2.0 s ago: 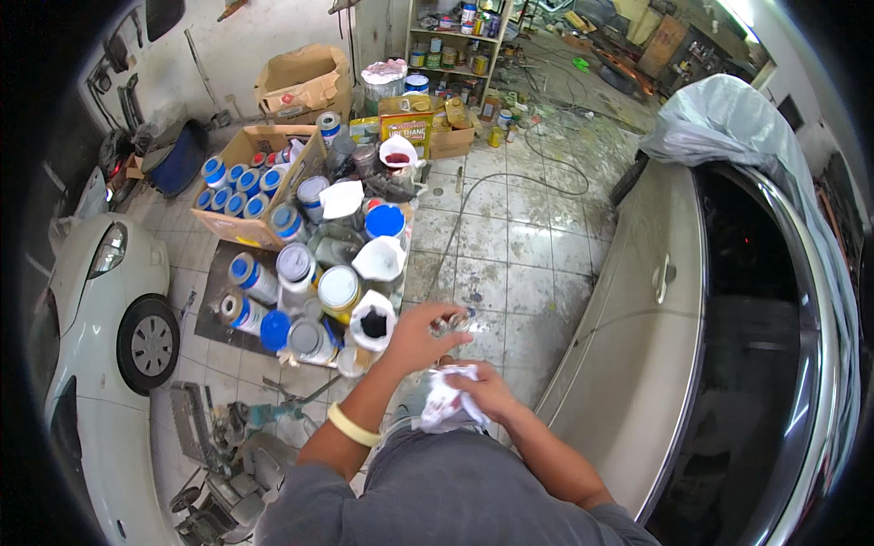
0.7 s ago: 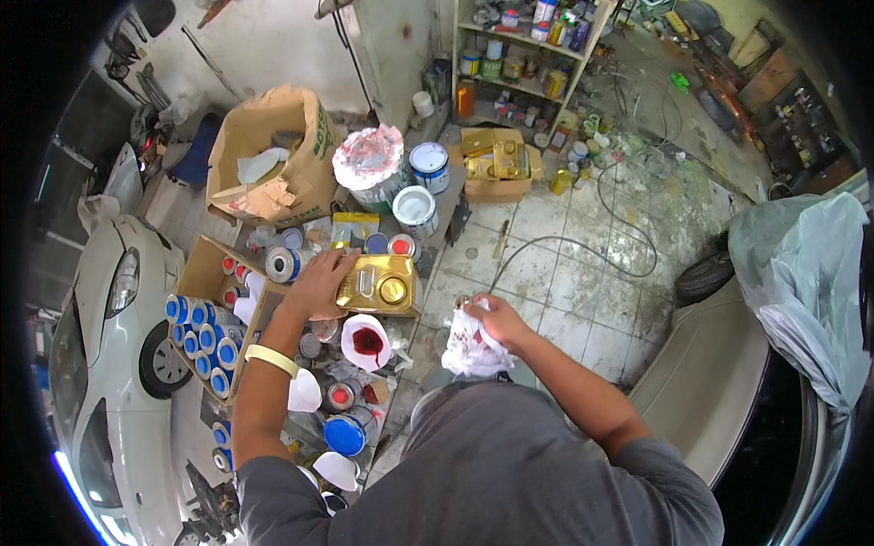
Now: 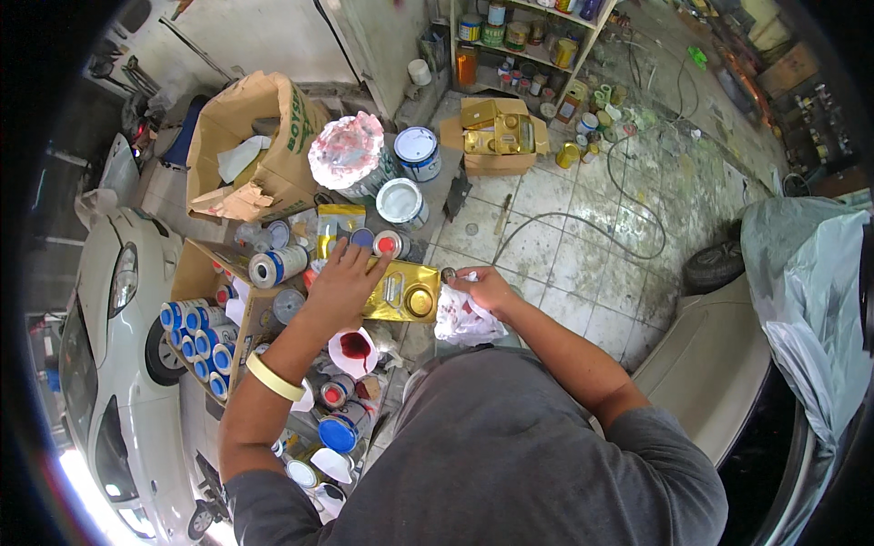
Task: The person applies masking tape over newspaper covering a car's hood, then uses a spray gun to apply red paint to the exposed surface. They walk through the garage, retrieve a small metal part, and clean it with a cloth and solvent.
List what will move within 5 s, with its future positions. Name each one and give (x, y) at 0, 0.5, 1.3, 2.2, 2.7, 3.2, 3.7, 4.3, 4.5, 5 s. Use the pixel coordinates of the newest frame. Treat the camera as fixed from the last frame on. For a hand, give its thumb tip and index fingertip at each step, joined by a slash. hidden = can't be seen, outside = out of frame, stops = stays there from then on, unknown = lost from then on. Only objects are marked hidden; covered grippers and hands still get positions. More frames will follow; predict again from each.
stained white cloth: (466, 317) (474, 316) (479, 315) (475, 311) (489, 300) (495, 292) (483, 289) (502, 251) (470, 228) (465, 229)
round metal spray gun air cap: (449, 276) (462, 275) (474, 274) (465, 271) (479, 261) (486, 258) (468, 240) hidden hidden hidden
gold rectangular thinner can: (396, 291) (415, 287) (410, 281) (395, 287) (378, 286) (357, 290) (355, 308) (347, 302) stops
left hand: (352, 306)/(385, 254) (373, 310)/(413, 252) (397, 307)/(434, 251) (386, 313)/(414, 254) (410, 311)/(432, 253) (313, 302)/(337, 252) (314, 311)/(329, 266) (447, 227)/(451, 227) (464, 236)/(469, 234) (460, 254)/(464, 244)
right hand: (449, 282)/(450, 283) (459, 282)/(461, 283) (468, 281)/(472, 282) (461, 280)/(464, 279) (478, 268)/(480, 269) (486, 262)/(489, 265) (473, 245)/(471, 244) (497, 200)/(491, 204) (487, 232)/(479, 207) (479, 266)/(462, 228)

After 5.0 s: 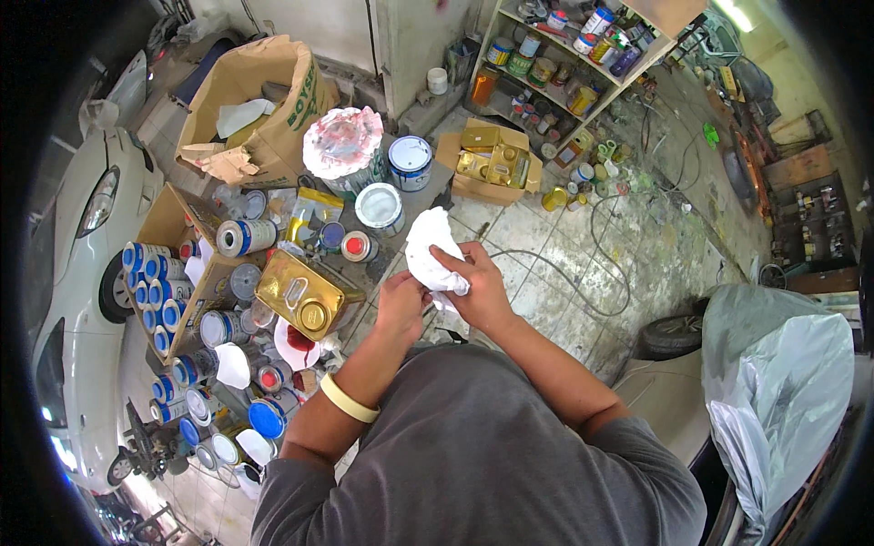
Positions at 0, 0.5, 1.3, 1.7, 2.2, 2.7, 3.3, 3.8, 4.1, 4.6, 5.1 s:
stained white cloth: (434, 253) (484, 259) (465, 269) (440, 261) (427, 254) (439, 230) (520, 226) (491, 270) (468, 268) (439, 323) (388, 398)
round metal spray gun air cap: hidden (458, 272) (465, 303) (446, 293) (431, 291) (435, 283) (456, 262) (493, 277) (477, 285) (401, 333) (355, 392)
left hand: (423, 274)/(430, 265) (445, 259)/(455, 266) (455, 281)/(464, 293) (433, 275)/(445, 285) (419, 278)/(431, 285) (426, 271)/(437, 280) (433, 263)/(447, 270) (486, 288)/(480, 282) (467, 296)/(463, 293) (418, 349)/(405, 346) (367, 406)/(356, 400)
right hand: (439, 291)/(431, 251) (485, 276)/(493, 249) (474, 310)/(460, 293) (459, 300)/(443, 289) (449, 297)/(428, 287) (463, 296)/(435, 269) (515, 273)/(521, 249) (498, 285)/(501, 248) (485, 290)/(480, 256) (441, 308)/(423, 295) (384, 382)/(375, 379)

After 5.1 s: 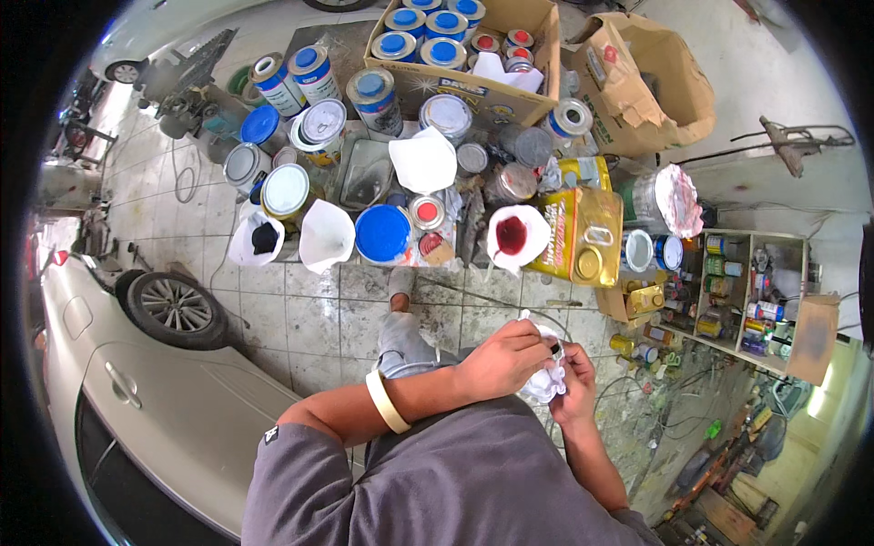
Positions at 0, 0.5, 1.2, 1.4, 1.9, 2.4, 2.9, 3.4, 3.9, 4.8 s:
stained white cloth: (544, 371) (494, 347) (473, 305) (432, 286) (448, 284) (467, 320) (486, 346) (474, 333) (492, 317) (683, 337)
round metal spray gun air cap: (556, 349) (497, 311) (463, 271) (419, 269) (437, 286) (452, 301) (467, 339) (455, 331) (470, 316) (661, 335)
bunch of thin wire cleaning needles: hidden hidden hidden hidden hidden hidden hidden hidden (580, 151) (718, 303)
left hand: (549, 368)/(548, 355) (491, 330)/(491, 314) (457, 287)/(451, 272) (422, 273)/(417, 261) (444, 269)/(437, 268) (457, 317)/(451, 291) (475, 350)/(467, 327) (467, 343)/(460, 321) (487, 326)/(472, 305) (679, 339)/(673, 332)
right hand: (558, 360)/(556, 350) (502, 337)/(509, 322) (500, 297)/(485, 286) (478, 304)/(472, 292) (545, 279)/(609, 255) (569, 199)/(562, 191) (533, 207)/(527, 201) (544, 200)/(544, 197) (595, 154)/(591, 151) (720, 322)/(730, 312)

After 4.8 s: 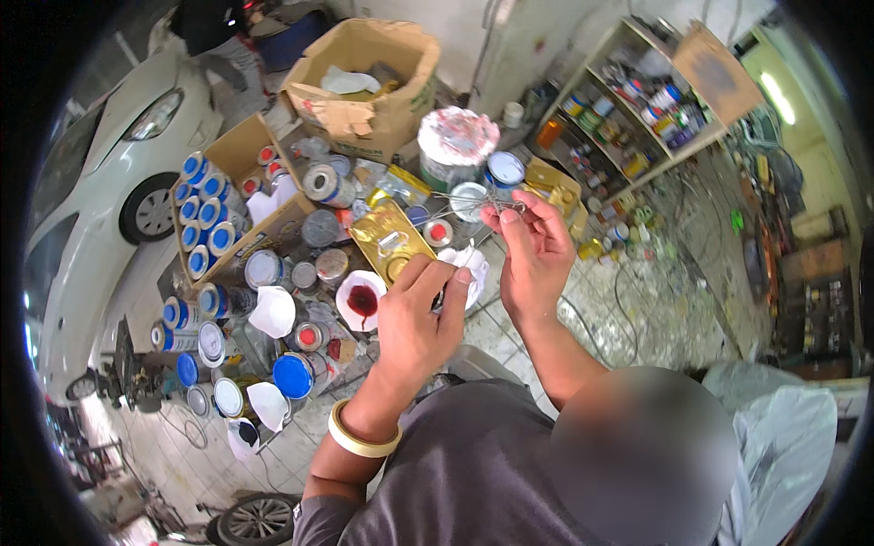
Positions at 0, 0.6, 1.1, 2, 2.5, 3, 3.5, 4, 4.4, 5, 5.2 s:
stained white cloth: (468, 273) (516, 347) (546, 326) (555, 401) (560, 407) (563, 399) (569, 361) (556, 358) (456, 376) (456, 389) (454, 394)
round metal spray gun air cap: (440, 296) (474, 328) (522, 313) (500, 343) (513, 350) (532, 351) (545, 326) (538, 317) (541, 322) (541, 335) (541, 342)
bunch of thin wire cleaning needles: (485, 203) (540, 314) (593, 311) (578, 349) (572, 352) (564, 364) (559, 325) (554, 294) (551, 276) (583, 315) (573, 328)
left hand: (464, 279)/(452, 280) (500, 322)/(500, 302) (551, 324)/(519, 291) (468, 363)/(502, 309) (497, 374)/(510, 313) (549, 379)/(515, 314) (570, 346)/(540, 304) (563, 337)/(529, 300) (566, 336)/(532, 305) (564, 345)/(542, 317) (560, 347)/(546, 322)
right hand: (504, 214)/(510, 190) (525, 312)/(525, 308) (578, 311)/(578, 298) (557, 354)/(549, 351) (551, 360)/(546, 359) (544, 354)/(539, 348) (550, 315)/(546, 309) (542, 303)/(534, 298) (549, 278)/(545, 273) (588, 326)/(588, 321) (586, 332)/(581, 330)

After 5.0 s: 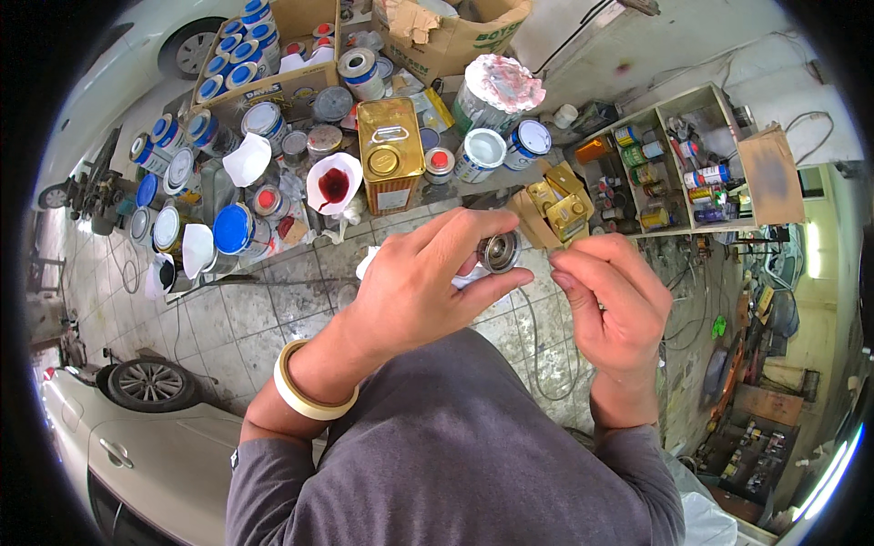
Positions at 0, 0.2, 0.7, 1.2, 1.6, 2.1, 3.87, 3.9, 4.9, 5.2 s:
stained white cloth: (371, 263) (366, 265) (464, 299) (483, 309) (478, 287) (483, 286) (455, 275) (456, 275) (455, 268) (376, 244)
round metal spray gun air cap: (498, 250) (496, 257) (488, 274) (488, 276) (481, 255) (489, 253) (483, 258) (484, 258) (484, 251) (488, 251)
bunch of thin wire cleaning needles: (557, 253) (539, 262) (640, 233) (605, 194) (583, 241) (640, 234) (609, 253) (610, 254) (608, 252) (594, 250)
left hand: (520, 281)/(510, 223) (514, 281)/(512, 230) (489, 292)/(514, 251) (494, 298)/(508, 254) (494, 280)/(498, 233) (496, 272)/(506, 227) (494, 271)/(489, 240) (493, 271)/(490, 239) (493, 262)/(486, 226) (489, 259)/(490, 231)
right hand: (557, 272)/(561, 257) (551, 279)/(548, 263) (539, 283)/(529, 279) (531, 286)/(523, 274) (545, 263)/(525, 247) (533, 266)/(532, 261) (523, 299)/(524, 272) (523, 299)/(525, 273) (519, 297)/(524, 269) (509, 299)/(508, 271)

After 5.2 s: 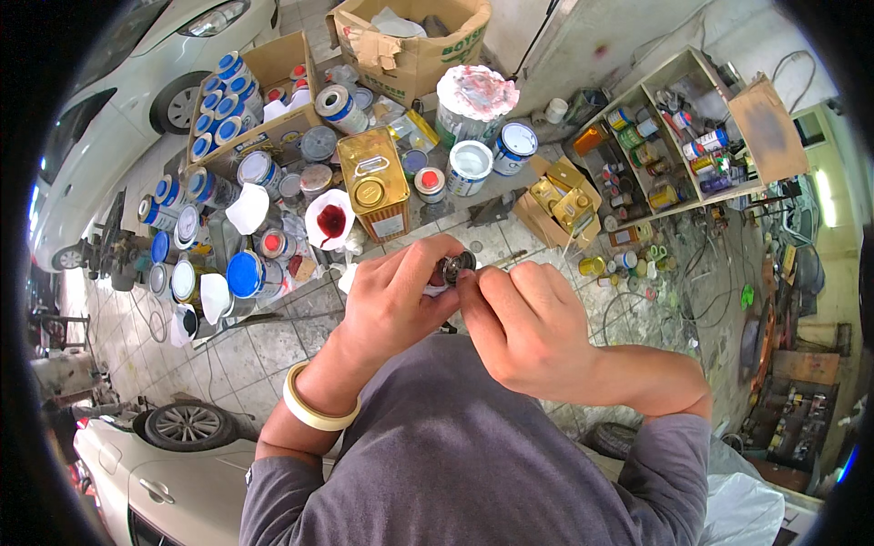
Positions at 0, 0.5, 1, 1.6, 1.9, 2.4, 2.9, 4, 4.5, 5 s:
stained white cloth: (352, 278) (436, 272) (381, 303) (360, 293) (371, 318) (355, 325) (356, 288) (322, 234) (361, 260) (464, 251)
round metal spray gun air cap: (459, 268) (411, 236) (372, 251) (341, 263) (348, 278) (342, 275) (399, 240) (365, 203) (382, 188) (476, 210)
gold rectangular thinner can: (373, 180) (373, 180) (373, 180) (373, 180) (363, 175) (379, 199) (422, 242) (415, 197) (403, 170) (409, 164)
bunch of thin wire cleaning needles: (565, 248) (506, 260) (476, 266) (465, 271) hidden hidden hidden hidden hidden (533, 301)
left hand: (464, 275)/(454, 249) (426, 236)/(410, 221) (332, 244)/(357, 248) (362, 262)/(348, 250) (361, 273)/(351, 260) (361, 280)/(341, 266) (407, 250)/(399, 227) (383, 220)/(367, 190) (396, 206)/(389, 174) (484, 230)/(483, 192)
right hand: (487, 311)/(479, 285) (545, 272)/(538, 251) (444, 247)/(445, 234) (418, 235)/(437, 211) (351, 232)/(409, 172) (394, 220)/(418, 184) (459, 283)/(451, 240) (426, 225)/(444, 186) (396, 233)/(421, 173) (522, 283)/(526, 275)

